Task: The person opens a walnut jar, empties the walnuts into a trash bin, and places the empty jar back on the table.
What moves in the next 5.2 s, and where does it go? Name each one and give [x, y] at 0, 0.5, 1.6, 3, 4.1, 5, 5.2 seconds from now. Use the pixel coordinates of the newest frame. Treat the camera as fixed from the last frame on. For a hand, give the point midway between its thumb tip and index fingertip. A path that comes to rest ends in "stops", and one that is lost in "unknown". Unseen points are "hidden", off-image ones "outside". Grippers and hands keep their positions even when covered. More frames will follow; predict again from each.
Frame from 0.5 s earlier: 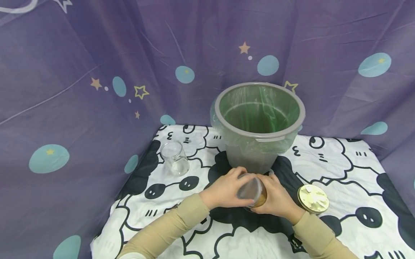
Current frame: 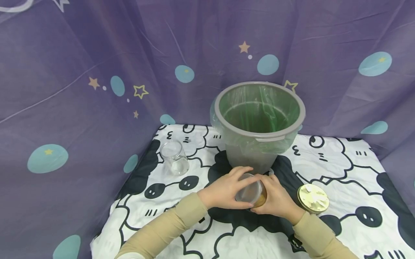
translucent plastic lid: [248, 190] [248, 192] [246, 188] [222, 182] [222, 188] [215, 189] [213, 192]
left hand: [251, 192] [247, 199] [247, 191] [220, 182] [220, 186] [212, 186] [210, 188]
right hand: [247, 193] [247, 193] [247, 193] [254, 192] [257, 191] stops

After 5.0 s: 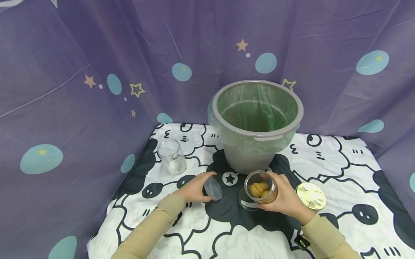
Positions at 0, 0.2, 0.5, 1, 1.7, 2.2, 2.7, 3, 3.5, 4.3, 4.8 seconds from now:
clear plastic jar: [261, 188] [261, 189] [261, 188] [260, 188] [261, 188] [261, 187] [263, 187] [263, 186] [265, 185] [288, 167] [311, 140]
walnuts: [260, 189] [259, 190] [259, 189] [259, 190] [261, 189] [261, 188] [261, 189] [262, 188] [264, 187] [286, 169] [308, 144]
left hand: [210, 185] [208, 187] [207, 190] [208, 193] [204, 171] [201, 143] [205, 126] [215, 121] [228, 123] stops
right hand: [256, 190] [256, 190] [256, 190] [256, 190] [257, 189] [257, 189] [258, 189] [258, 189] [260, 187] [281, 169] [301, 145]

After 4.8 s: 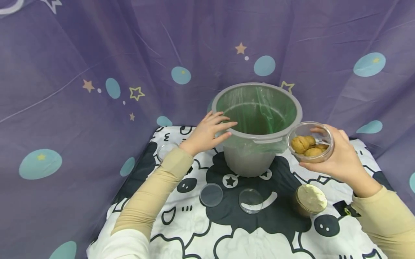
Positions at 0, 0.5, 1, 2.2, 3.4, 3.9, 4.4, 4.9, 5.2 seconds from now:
clear plastic jar: [311, 142] [310, 118] [303, 105] [296, 103] [294, 105] [295, 105] [297, 103] [304, 104] [312, 109]
walnuts: [307, 147] [308, 121] [304, 110] [296, 108] [265, 128] hidden hidden hidden hidden
right hand: [300, 148] [305, 125] [300, 108] [293, 103] [291, 104] [291, 104] [298, 103] [304, 107] [309, 111]

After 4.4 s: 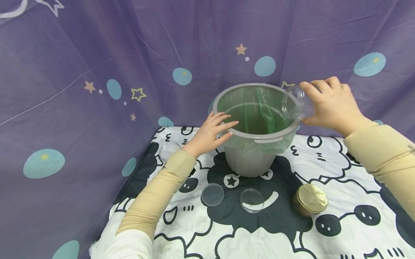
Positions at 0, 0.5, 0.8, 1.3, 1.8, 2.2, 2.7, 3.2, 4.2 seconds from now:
clear plastic jar: [297, 103] [305, 105] [312, 109] [327, 124] [328, 142] [329, 157] [334, 169] [332, 170] [331, 174]
right hand: [298, 103] [304, 108] [309, 111] [323, 128] [324, 144] [325, 155] [330, 165] [330, 169] [329, 173]

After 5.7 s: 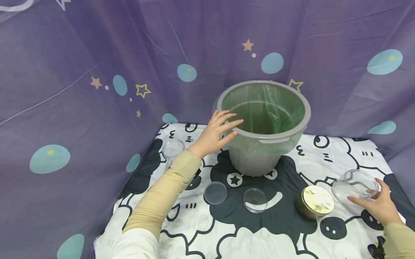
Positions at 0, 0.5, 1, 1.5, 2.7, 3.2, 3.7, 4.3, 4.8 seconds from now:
right hand: [360, 187] [367, 190] [376, 191] [361, 187] [321, 207] [315, 205] [310, 202] [310, 202] [311, 199]

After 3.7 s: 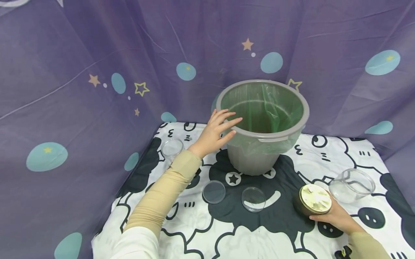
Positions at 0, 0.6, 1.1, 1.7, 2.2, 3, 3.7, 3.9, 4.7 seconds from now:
jar with gold lid: [313, 200] [313, 199] [314, 196] [313, 194] [309, 194] [305, 192] [292, 193] [286, 193] [267, 194]
right hand: [308, 201] [308, 200] [308, 198] [307, 196] [305, 197] [301, 195] [288, 194] [282, 195] [263, 194]

